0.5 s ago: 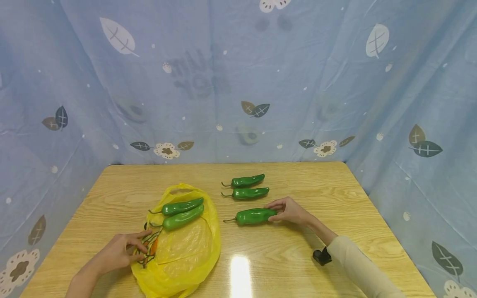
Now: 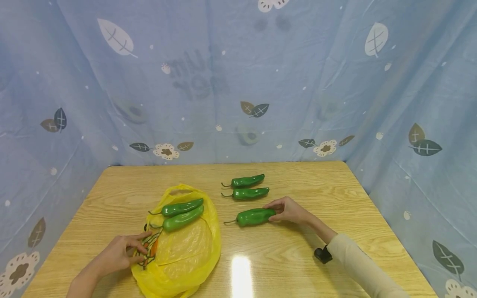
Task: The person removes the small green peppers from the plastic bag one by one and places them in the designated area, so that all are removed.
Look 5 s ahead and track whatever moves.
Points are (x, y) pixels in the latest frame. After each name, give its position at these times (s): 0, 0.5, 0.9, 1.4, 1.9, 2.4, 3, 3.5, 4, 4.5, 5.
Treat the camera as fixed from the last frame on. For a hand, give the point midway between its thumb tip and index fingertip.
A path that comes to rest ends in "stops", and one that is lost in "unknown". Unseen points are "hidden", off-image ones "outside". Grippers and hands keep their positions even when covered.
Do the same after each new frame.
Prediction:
right hand: (268, 215) (267, 216) (268, 209) (263, 204) (259, 215) (256, 227) (255, 234) (244, 236) (223, 229) (209, 219) (197, 216)

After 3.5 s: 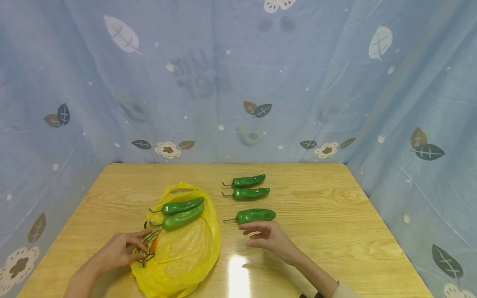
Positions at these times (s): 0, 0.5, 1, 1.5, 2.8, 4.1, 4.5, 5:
light green pepper: (183, 217) (183, 217) (183, 217) (183, 217) (182, 221) (221, 219) (230, 231) (237, 251)
right hand: (245, 236) (224, 228) (210, 218) (198, 215) (189, 220) (229, 219) (238, 232) (246, 250)

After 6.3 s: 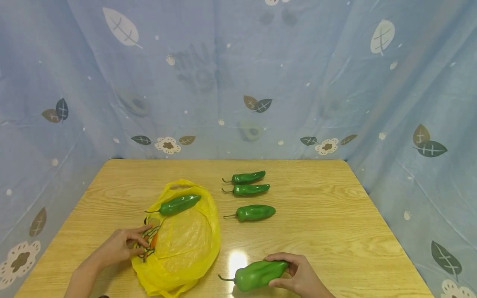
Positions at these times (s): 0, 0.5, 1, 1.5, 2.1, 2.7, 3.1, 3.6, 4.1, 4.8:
light green pepper: (260, 274) (262, 268) (263, 258) (263, 240) (263, 238) (260, 234) (258, 232) (253, 232) stops
right hand: (269, 272) (270, 267) (270, 257) (270, 241) (270, 238) (267, 235) (264, 233) (271, 220) (258, 205) (230, 201)

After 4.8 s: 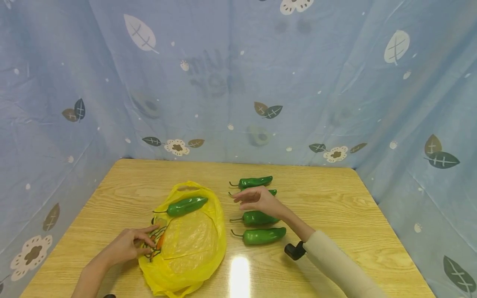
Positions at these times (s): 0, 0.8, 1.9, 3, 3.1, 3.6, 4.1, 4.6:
dark green pepper: (186, 206) (186, 206) (192, 197) (234, 204) (239, 209) (256, 249) (273, 267) (272, 269)
right hand: (238, 204) (200, 197) (199, 198) (243, 205) (248, 210) (267, 247) (285, 265) (284, 268)

